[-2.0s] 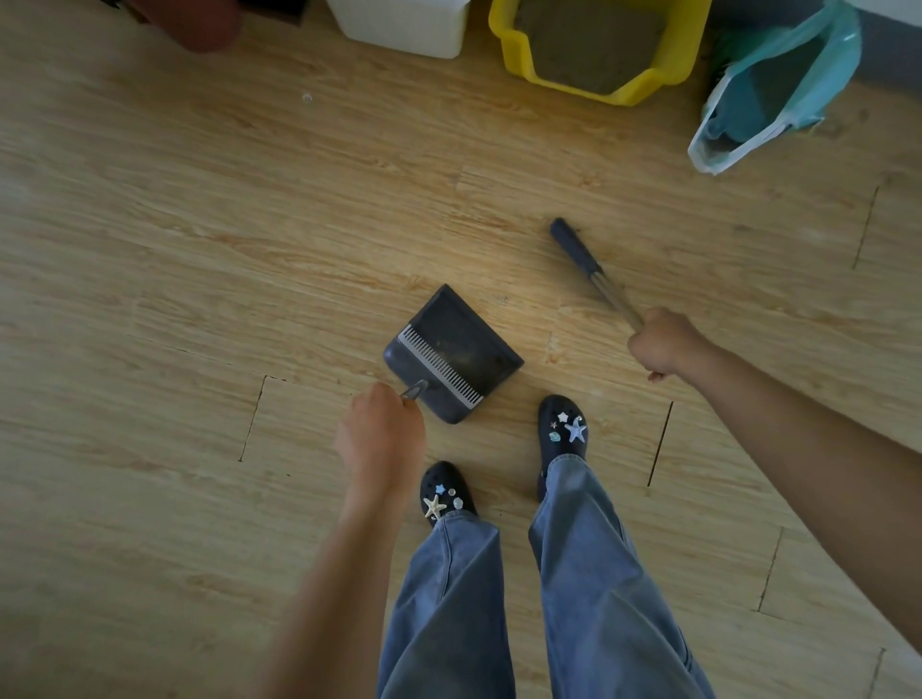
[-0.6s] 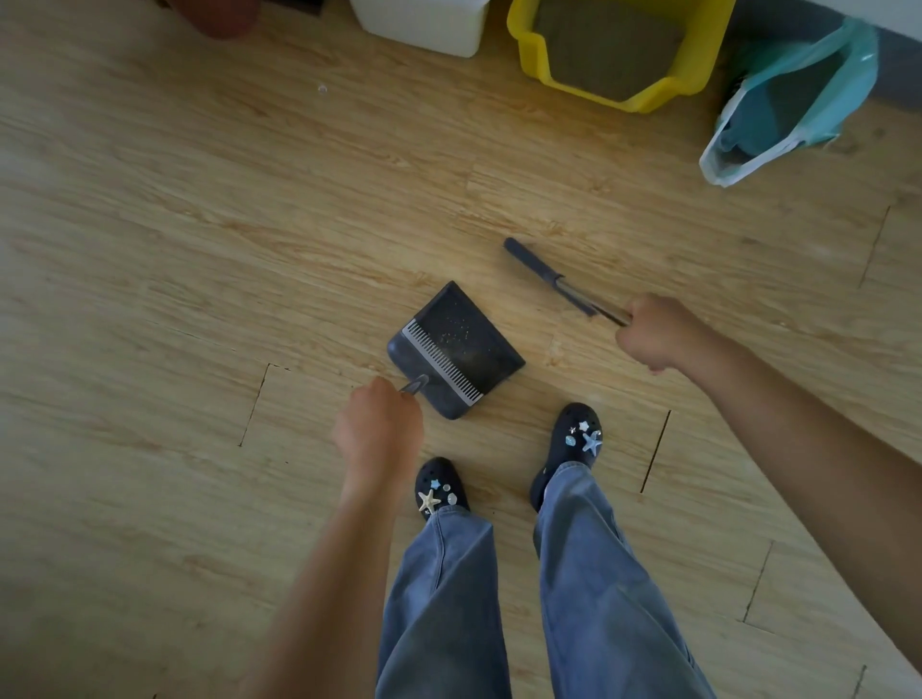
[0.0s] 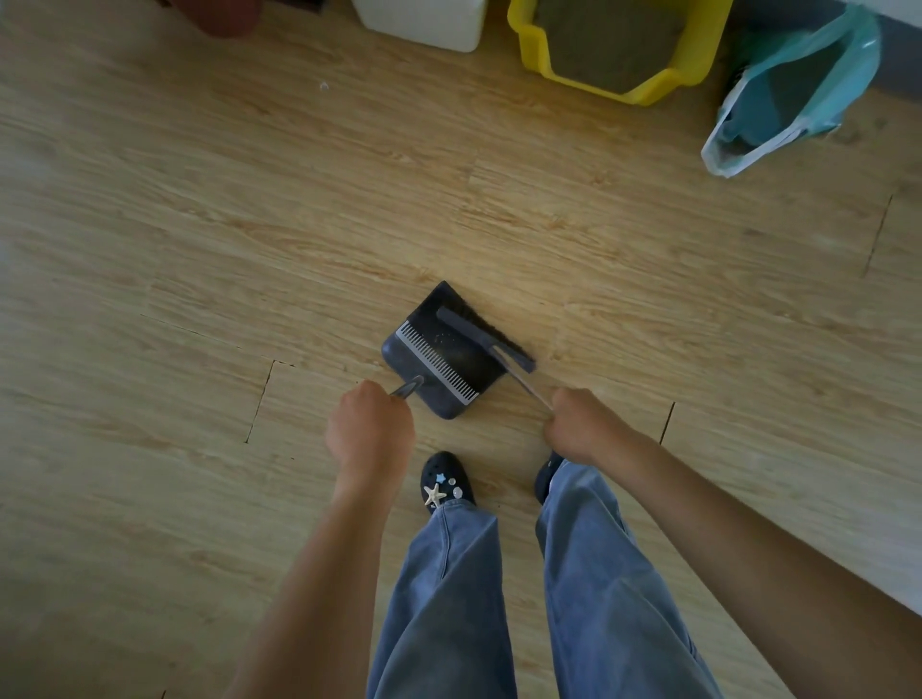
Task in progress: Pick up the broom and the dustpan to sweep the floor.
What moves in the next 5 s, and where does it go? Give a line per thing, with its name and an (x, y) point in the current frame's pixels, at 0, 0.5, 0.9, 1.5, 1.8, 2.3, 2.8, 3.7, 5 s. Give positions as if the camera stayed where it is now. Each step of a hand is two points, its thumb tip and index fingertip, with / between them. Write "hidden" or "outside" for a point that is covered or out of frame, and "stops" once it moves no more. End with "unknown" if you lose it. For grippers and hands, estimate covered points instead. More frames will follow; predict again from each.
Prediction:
dark gray long-handled dustpan: (439, 356) (442, 358) (430, 368) (418, 380) (424, 376) (421, 387) (419, 395) (438, 370) (878, 687)
gray broom with metal handle: (501, 355) (539, 314) (527, 314) (467, 384) (528, 316) (508, 343) (460, 395) (552, 332) outside
left hand: (381, 398)/(379, 412) (372, 409)/(373, 424) (358, 426)/(361, 446) (356, 431)/(359, 444) (354, 428)/(352, 440) (347, 447)/(343, 460) (351, 459)/(348, 466) (316, 544)/(325, 576) outside
right hand: (556, 424)/(553, 428) (622, 361)/(610, 355) (573, 382)/(570, 375) (544, 436)/(535, 438) (607, 359)/(597, 353) (546, 424)/(545, 412) (521, 439)/(520, 449) (654, 420)/(637, 418) outside

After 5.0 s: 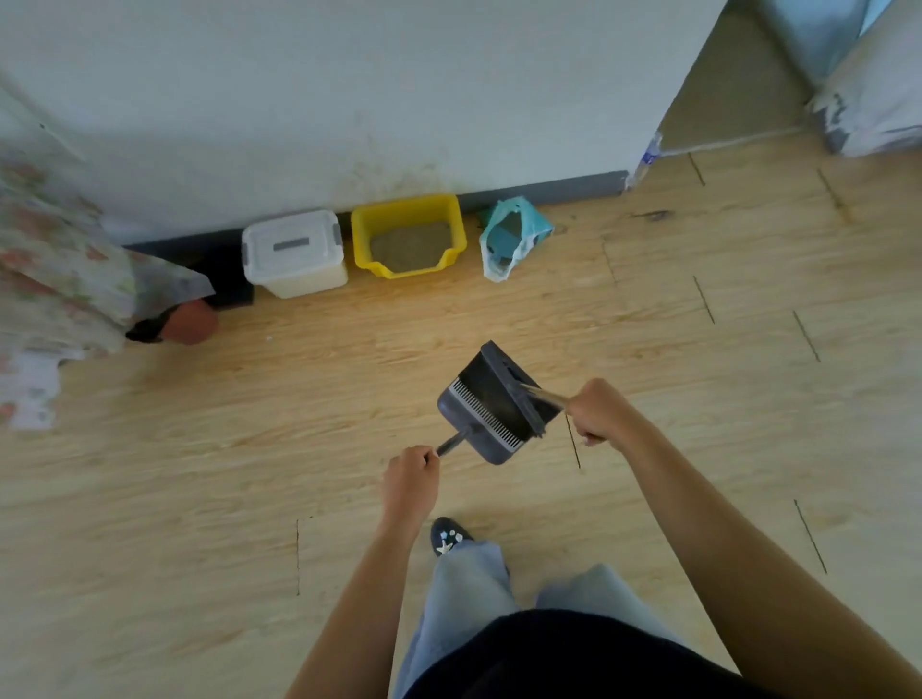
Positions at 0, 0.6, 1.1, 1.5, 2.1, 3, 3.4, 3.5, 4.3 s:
dark gray long-handled dustpan: (487, 411) (743, 471) outside outside outside outside outside outside outside
gray broom with metal handle: (529, 391) (786, 474) outside outside outside outside outside outside outside
left hand: (430, 452)/(440, 469) (660, 477)/(672, 509) (894, 542)/(893, 571) outside outside outside outside outside outside
right hand: (576, 413)/(573, 420) (838, 515)/(820, 520) outside outside outside outside outside outside outside

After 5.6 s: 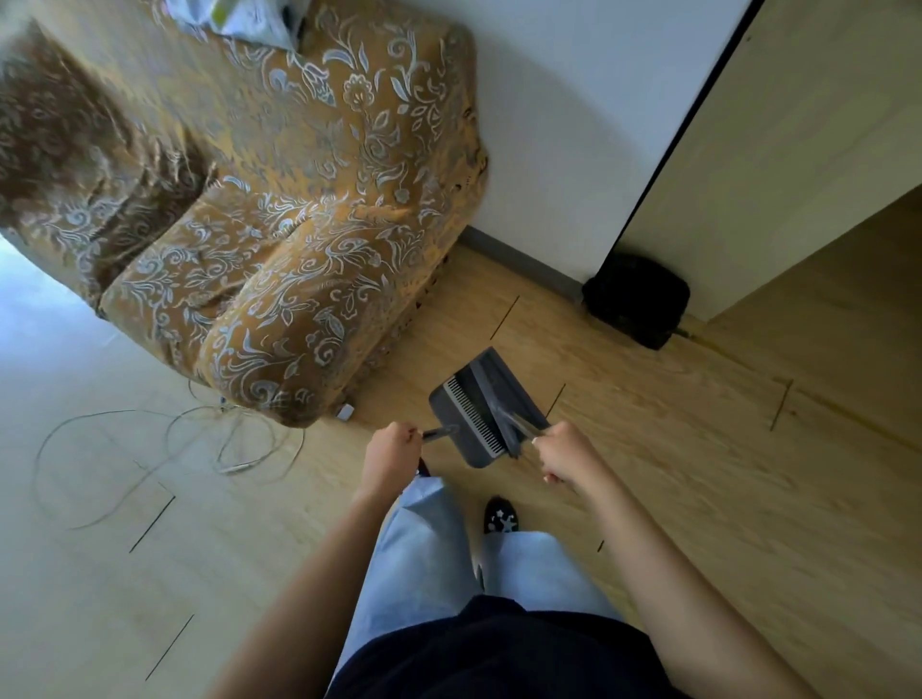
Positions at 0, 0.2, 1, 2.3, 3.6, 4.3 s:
dark gray long-handled dustpan: (474, 412) (471, 402) (437, 316) (472, 277) (441, 299) (431, 324)
gray broom with metal handle: (509, 415) (511, 405) (492, 320) (480, 273) (471, 291) (463, 321)
left hand: (415, 432)/(412, 452) (410, 417)/(410, 435) (386, 333)/(390, 341) (390, 328)/(396, 326) (396, 316)/(401, 322) (408, 327)/(406, 338)
right hand: (543, 443)/(540, 451) (540, 436)/(535, 441) (502, 351)/(504, 356) (485, 304)/(485, 312) (493, 312)/(487, 322) (483, 335)/(481, 342)

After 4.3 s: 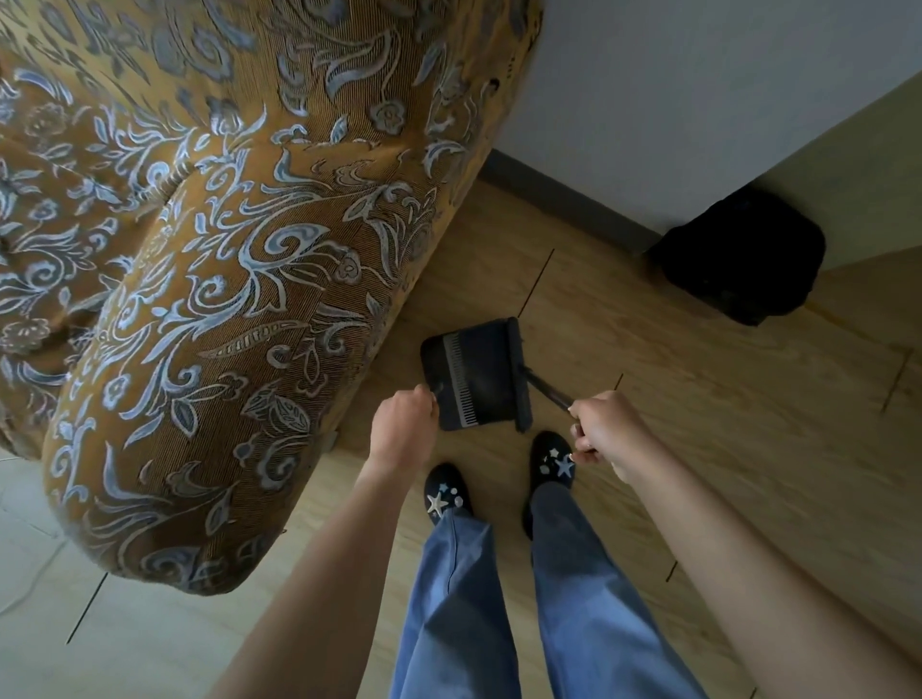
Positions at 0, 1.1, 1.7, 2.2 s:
dark gray long-handled dustpan: (467, 376) (415, 352) (396, 369) (395, 384)
gray broom with metal handle: (530, 376) (459, 338) (414, 331) (390, 335)
left hand: (426, 390)/(424, 405) (393, 345)/(385, 346) (379, 370)/(364, 362) (380, 372)/(364, 366)
right hand: (579, 412)/(569, 416) (466, 346)/(457, 355) (400, 323)/(406, 333) (383, 322)/(390, 329)

